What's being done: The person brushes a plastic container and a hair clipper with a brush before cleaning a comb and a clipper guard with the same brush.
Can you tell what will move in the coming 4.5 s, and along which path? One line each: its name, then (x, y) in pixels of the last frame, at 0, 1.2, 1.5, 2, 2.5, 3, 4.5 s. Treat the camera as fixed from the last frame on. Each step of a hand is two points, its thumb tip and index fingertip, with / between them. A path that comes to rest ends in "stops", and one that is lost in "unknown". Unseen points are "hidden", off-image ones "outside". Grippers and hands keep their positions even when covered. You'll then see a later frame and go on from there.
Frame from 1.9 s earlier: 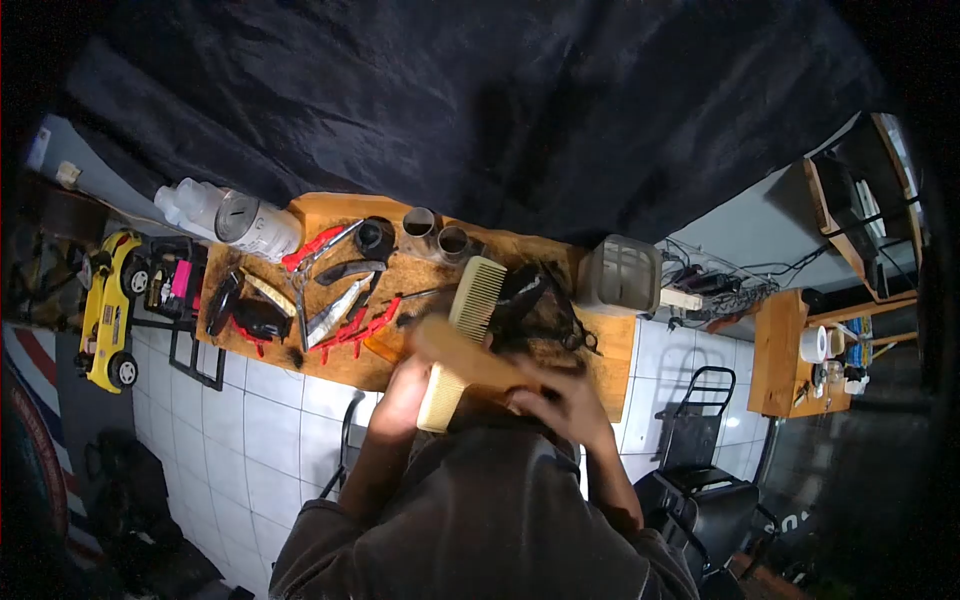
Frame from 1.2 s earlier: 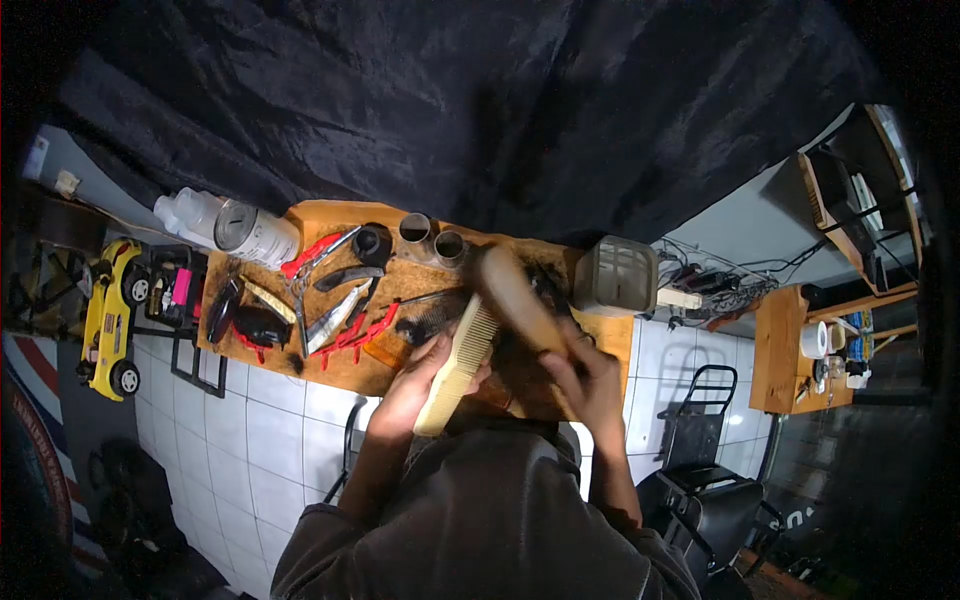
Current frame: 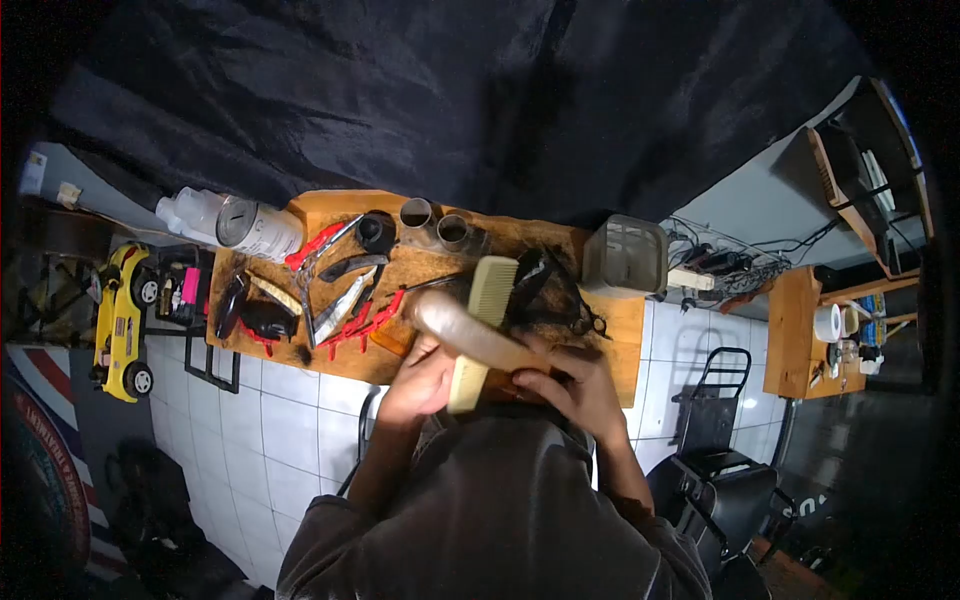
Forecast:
cream plastic comb: (480, 334) (483, 349) (471, 311) (489, 328) (477, 317) (443, 306) (381, 355)
wooden bristle brush: (480, 339) (509, 315) (511, 301) (534, 290) (523, 286) (559, 294) (389, 358)
left hand: (451, 339)/(481, 317) (480, 374)/(491, 349) (476, 340)/(482, 315) (481, 342)/(493, 317) (442, 316)/(467, 284) (398, 314)/(419, 279) (353, 365)/(370, 346)
right hand: (520, 381)/(523, 338) (539, 369)/(544, 333) (530, 363)/(542, 325) (560, 339)/(567, 307) (541, 341)/(559, 297) (563, 348)/(587, 313) (416, 415)/(425, 370)

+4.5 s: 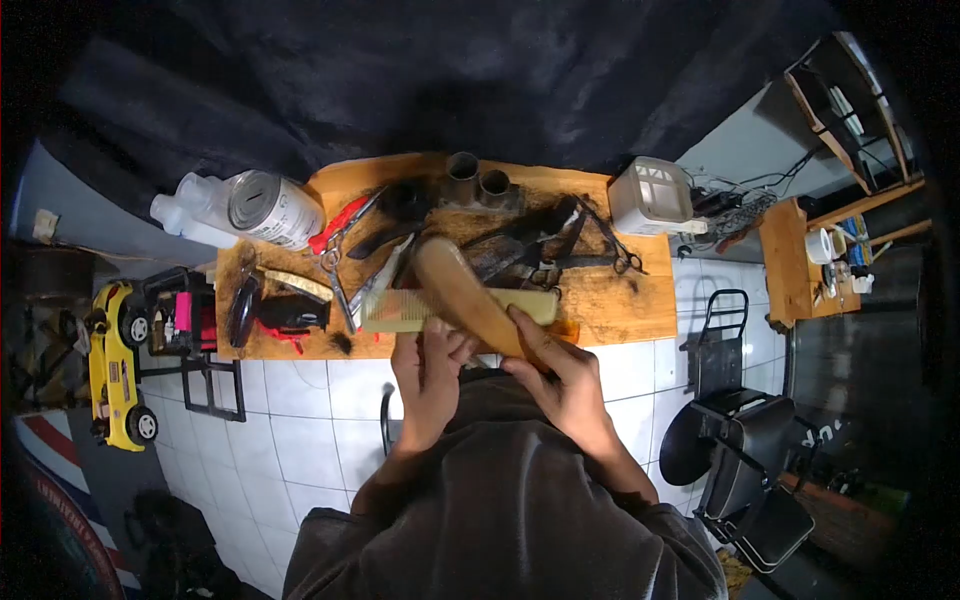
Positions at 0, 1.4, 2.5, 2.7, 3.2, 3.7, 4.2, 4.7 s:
cream plastic comb: (459, 309) (560, 276) (580, 285) (564, 285) (563, 281) (589, 286) (590, 294) (584, 286)
wooden bristle brush: (474, 306) (628, 247) (629, 217) (627, 358) (629, 350) (648, 205) (634, 226) (618, 313)
left hand: (430, 325)/(442, 303) (538, 270)/(538, 259) (550, 250)/(586, 240) (530, 249)/(570, 242) (535, 242)/(569, 246) (560, 252)/(596, 247) (567, 258)/(599, 258) (558, 257)/(586, 253)
right hand: (510, 364)/(519, 309) (654, 292)/(655, 255) (656, 266)/(653, 225) (668, 359)/(645, 324) (666, 354)/(649, 317) (669, 249)/(672, 214) (663, 267)/(661, 231) (661, 329)/(648, 296)

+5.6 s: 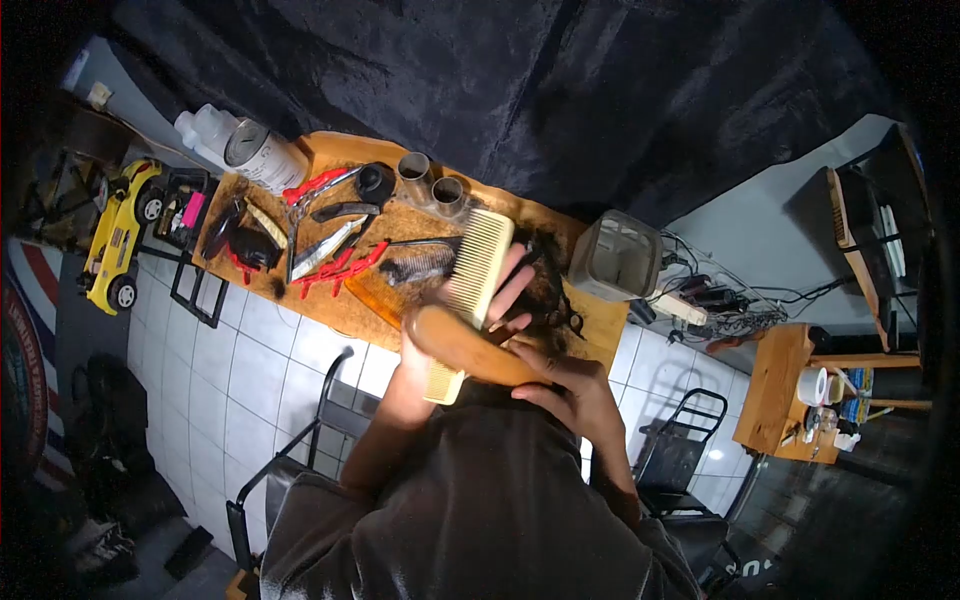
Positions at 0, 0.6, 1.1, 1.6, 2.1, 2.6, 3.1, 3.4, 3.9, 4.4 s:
cream plastic comb: (468, 303) (460, 305) (484, 316) (503, 342) (500, 338) (510, 336) (471, 287) (518, 345) (437, 267) (438, 251)
wooden bristle brush: (477, 354) (483, 394) (610, 241) (618, 252) (568, 280) (542, 295) (508, 322) (531, 287) (505, 332) (497, 315)
left hand: (442, 272)/(494, 243) (416, 266)/(459, 234) (480, 364)/(500, 274) (486, 375)/(517, 326) (490, 375)/(519, 316) (506, 346)/(530, 322) (439, 280)/(472, 256) (506, 338)/(526, 302) (427, 287)/(445, 240) (428, 274)/(449, 236)
right hand: (518, 392)/(521, 342) (535, 425)/(524, 378) (598, 308)/(633, 267) (612, 316)/(645, 273) (579, 340)/(597, 298) (573, 346)/(584, 310) (537, 390)/(546, 327) (546, 355)/(564, 303) (545, 390)/(545, 343) (527, 371)/(532, 324)

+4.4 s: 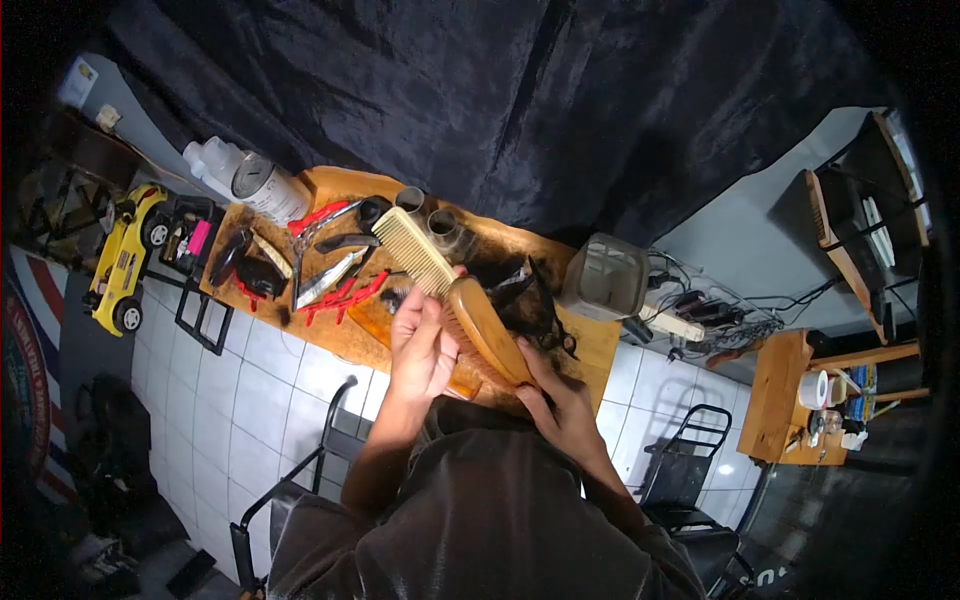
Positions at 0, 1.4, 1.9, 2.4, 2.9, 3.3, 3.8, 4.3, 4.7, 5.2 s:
cream plastic comb: (434, 279) (478, 313) (509, 361) (491, 355) (491, 358) (486, 392) (479, 336) (411, 305) (402, 321) (438, 354)
wooden bristle brush: (490, 337) (514, 325) (566, 264) (513, 345) (545, 336) (598, 284) (596, 286) (544, 308) (502, 325) (530, 293)
left hand: (424, 301)/(444, 265) (465, 319)/(476, 284) (494, 359)/(514, 329) (469, 341)/(491, 343) (470, 335)/(496, 347) (488, 374)/(514, 370) (469, 358)/(487, 335) (430, 311)/(457, 301) (445, 310)/(459, 298) (507, 347)/(512, 326)
right hand: (521, 390)/(523, 344) (541, 382)/(545, 336) (569, 323)/(592, 277) (547, 388)/(550, 344) (575, 388)/(585, 341) (602, 333)/(626, 297) (559, 342)/(574, 313) (561, 379)/(568, 340) (530, 392)/(535, 342) (541, 366)/(558, 316)

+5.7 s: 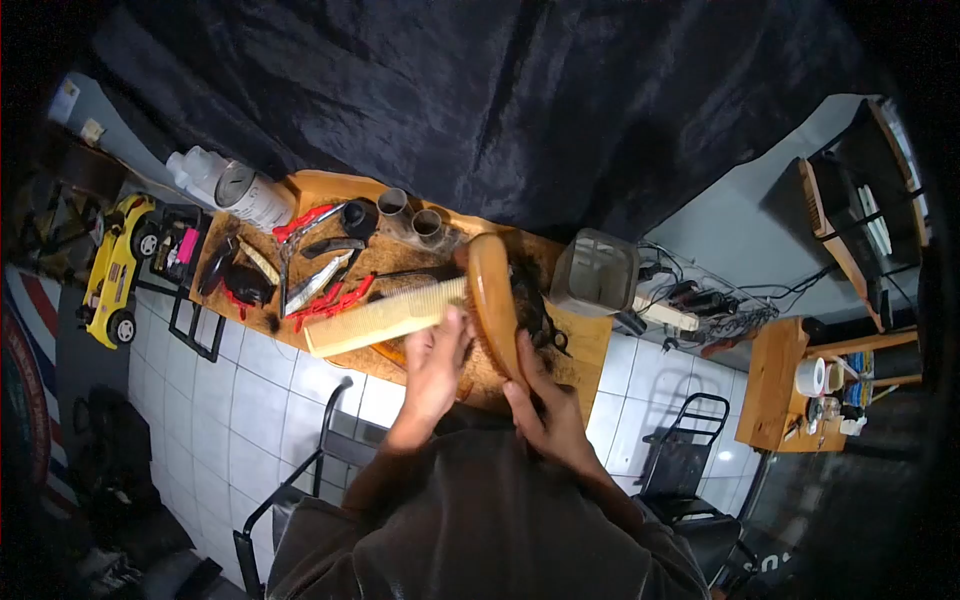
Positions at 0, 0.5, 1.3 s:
cream plastic comb: (393, 315) (384, 302) (431, 347)
wooden bristle brush: (494, 310) (494, 312) (527, 284)
left hand: (448, 308)/(467, 305) (439, 299)/(464, 304) (494, 353)/(506, 328)
right hand: (513, 386)/(522, 337) (524, 381)/(530, 332) (539, 355)/(557, 302)

